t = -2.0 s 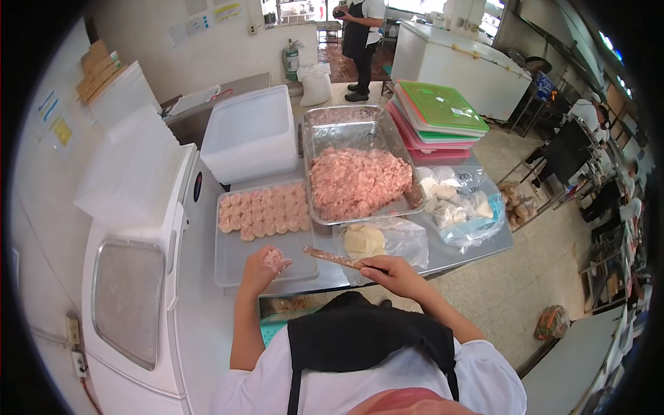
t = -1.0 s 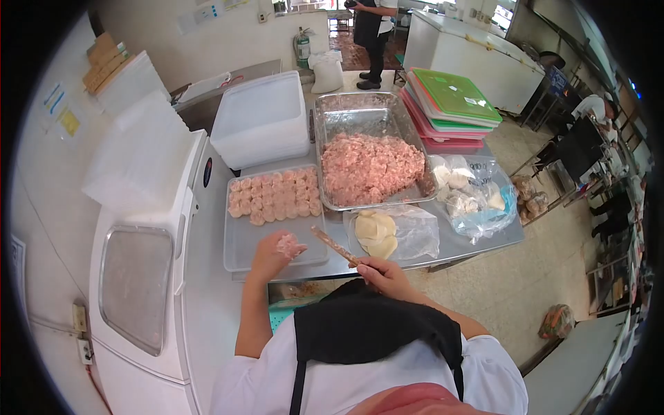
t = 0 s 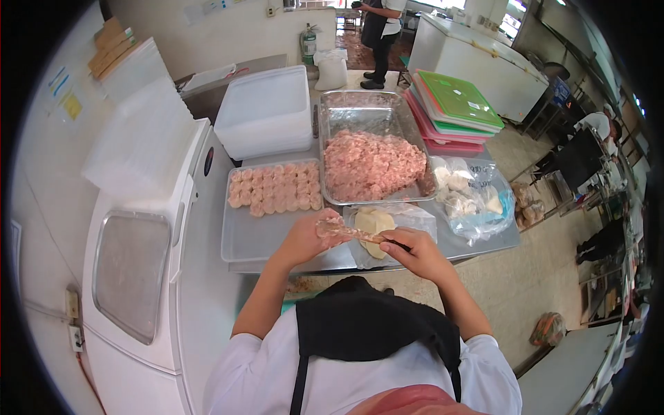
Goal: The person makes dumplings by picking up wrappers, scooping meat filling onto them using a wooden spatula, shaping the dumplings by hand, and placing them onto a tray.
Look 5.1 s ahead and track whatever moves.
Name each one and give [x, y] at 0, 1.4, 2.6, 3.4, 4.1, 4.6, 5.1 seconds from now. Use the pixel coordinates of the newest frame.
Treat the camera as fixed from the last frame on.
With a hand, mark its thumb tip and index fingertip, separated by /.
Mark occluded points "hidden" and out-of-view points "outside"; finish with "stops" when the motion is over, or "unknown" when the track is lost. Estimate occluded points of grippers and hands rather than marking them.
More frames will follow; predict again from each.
meat-smeared spatula: [360, 236] [361, 234] [373, 217] [413, 188] [409, 188] [412, 191] [413, 192]
open-topped meat dumpling: [329, 228] [229, 224] [247, 208] [258, 209] stops
round dumpling wrapper: hidden hidden hidden [380, 220] [385, 211] [367, 197] [360, 175]
left hand: [343, 238]/[339, 225] [236, 229]/[226, 216] [257, 217]/[248, 196] [376, 225]/[373, 218] [378, 204]/[376, 197] [357, 193]/[356, 187] [349, 170]/[350, 166]
right hand: [384, 249]/[380, 238] [385, 248]/[383, 241] [400, 232]/[397, 222] [425, 190]/[425, 191] [422, 188]/[423, 189] [429, 193]/[432, 196] [429, 190]/[436, 192]

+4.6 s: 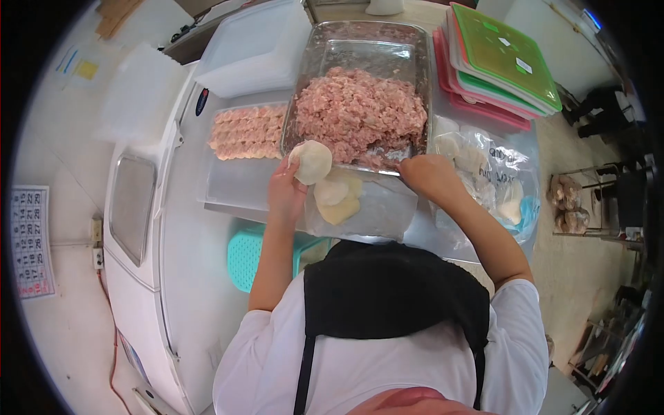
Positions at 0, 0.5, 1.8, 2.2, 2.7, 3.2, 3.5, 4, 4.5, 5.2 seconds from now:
meat-smeared spatula: [384, 162] [385, 163] [373, 122] [370, 147] [385, 126] [387, 144] [338, 160] [302, 179] [313, 174] [391, 155]
round dumpling wrapper: [310, 163] [308, 133] [325, 113] [345, 139] [347, 118] [339, 138] [300, 147] [202, 169] [208, 155] [213, 154]
left hand: [294, 159]/[301, 149] [293, 128]/[302, 121] [339, 128]/[325, 88] [354, 156]/[363, 135] [351, 124]/[339, 101] [347, 145]/[336, 110] [316, 160]/[313, 128] [213, 174]/[206, 162] [216, 155]/[211, 141] [222, 159]/[210, 144]
right hand: [406, 170]/[413, 173] [406, 167]/[419, 171] [403, 150]/[400, 142] [409, 165]/[398, 150] [426, 146]/[425, 142] [428, 166]/[425, 148] [385, 183]/[384, 163] [322, 200]/[328, 186] [325, 214]/[336, 199] [422, 177]/[429, 172]

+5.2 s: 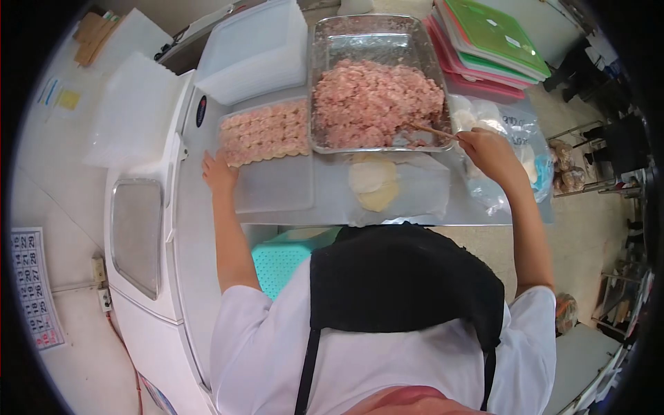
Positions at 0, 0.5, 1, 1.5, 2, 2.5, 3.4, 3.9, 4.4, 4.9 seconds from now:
meat-smeared spatula: [430, 130] [422, 145] [443, 133] [425, 138] [399, 144] [412, 139] [408, 109] [441, 107] [428, 103] [422, 112]
round dumpling wrapper: [368, 174] [368, 174] [368, 176] [369, 162] [341, 156] [345, 123] [368, 106] [399, 101] [387, 105] [398, 103]
left hand: [236, 165]/[221, 150] [372, 181]/[366, 170] [372, 177]/[369, 167] [363, 152]/[364, 149] [338, 149]/[343, 145] [333, 111]/[340, 106] [336, 81]/[362, 72] [412, 115]/[399, 93] [408, 102]/[389, 86] [409, 124]/[400, 92]
right hand: [463, 145]/[466, 140] [452, 147]/[454, 148] [462, 125]/[462, 125] [448, 127]/[448, 127] [420, 141]/[428, 145] [439, 136]/[442, 142] [447, 126]/[441, 114] [473, 117]/[462, 106] [449, 109]/[441, 99] [462, 124]/[455, 112]

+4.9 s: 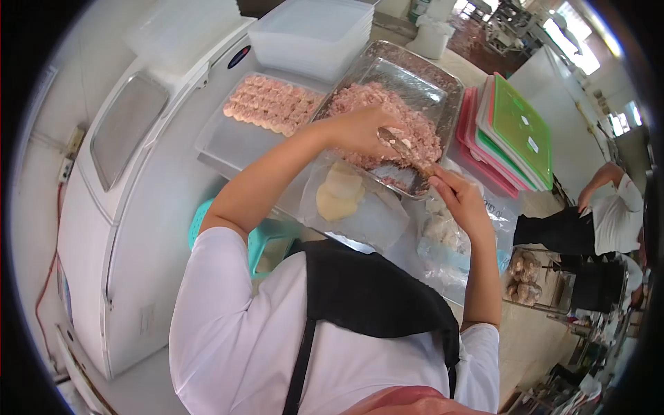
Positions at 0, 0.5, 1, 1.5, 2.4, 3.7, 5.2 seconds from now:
meat-smeared spatula: [408, 154] [404, 145] [301, 122] [284, 130] [385, 191] [380, 149] [357, 156]
round dumpling wrapper: [392, 137] [321, 120] [294, 109] [277, 114] [288, 143] stops
round dumpling wrapper: [344, 182] [344, 182] [344, 182] [344, 182] [344, 182] [344, 182] [322, 157]
left hand: [390, 158]/[399, 129] [325, 142]/[331, 114] [299, 124]/[307, 105] [280, 130]/[295, 112] [289, 151]/[289, 121] [347, 172]/[352, 164] [318, 135]/[326, 135]
right hand: [437, 181]/[437, 169] [415, 175]/[418, 167] [323, 152]/[333, 138] [303, 162]/[314, 149] [384, 229]/[390, 219] [401, 159]/[409, 165] [375, 163]/[377, 170]

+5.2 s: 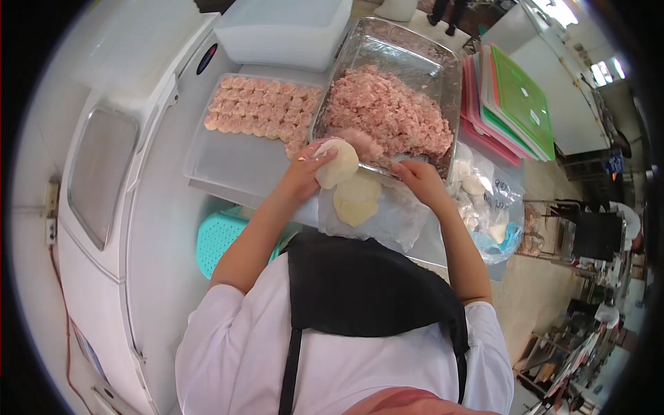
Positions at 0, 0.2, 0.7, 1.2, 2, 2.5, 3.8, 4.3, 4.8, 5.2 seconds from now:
meat-smeared spatula: [373, 157] [417, 133] [406, 143] [445, 145] [416, 148] [423, 156] [412, 164] [428, 180] [436, 155] [430, 160]
round dumpling wrapper: [336, 163] [357, 131] [382, 121] [390, 120] [378, 135] [391, 144] [279, 150] stops
left hand: [332, 143]/[339, 140] [346, 114]/[356, 112] [358, 89]/[388, 91] [390, 109]/[396, 93] [392, 148]/[383, 126] [404, 163]/[402, 133] [283, 158]/[270, 131] [265, 150]/[267, 118] [341, 175]/[340, 164] [362, 194]/[360, 186]
right hand: [396, 165]/[396, 168] [430, 152]/[415, 159] [428, 182]/[431, 168] [456, 169]/[450, 157] [438, 165]/[438, 155] [452, 178]/[449, 166] [427, 189]/[429, 181] [456, 181]/[463, 183] [449, 164]/[450, 166] [449, 160]/[449, 162]

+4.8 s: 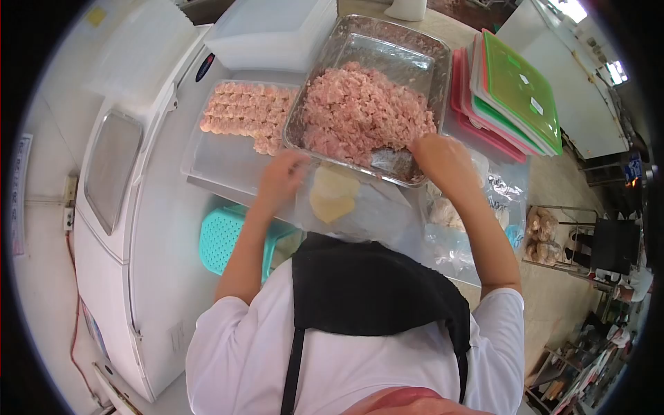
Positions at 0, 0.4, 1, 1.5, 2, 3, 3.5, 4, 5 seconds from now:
meat-smeared spatula: [406, 146] [402, 153] [363, 165] [369, 166] [374, 130] [397, 140] [391, 129] [375, 154] [361, 177]
round dumpling wrapper: [335, 185] [340, 182] [332, 178] [305, 127] [349, 100] [371, 128] [355, 122] [303, 109] [284, 117]
left hand: [306, 170]/[306, 160] [333, 190]/[333, 181] [322, 177]/[324, 171] [290, 118]/[295, 113] [315, 82]/[344, 76] [380, 156]/[386, 131] [373, 137]/[358, 122] [317, 120]/[306, 103] [292, 130]/[287, 112]
right hand: [420, 156]/[423, 158] [423, 152]/[425, 154] [390, 171]/[398, 179] [390, 170]/[395, 177] [385, 152]/[388, 147] [433, 172]/[429, 158] [419, 153]/[419, 142] [405, 177]/[402, 161] [387, 202]/[391, 191]

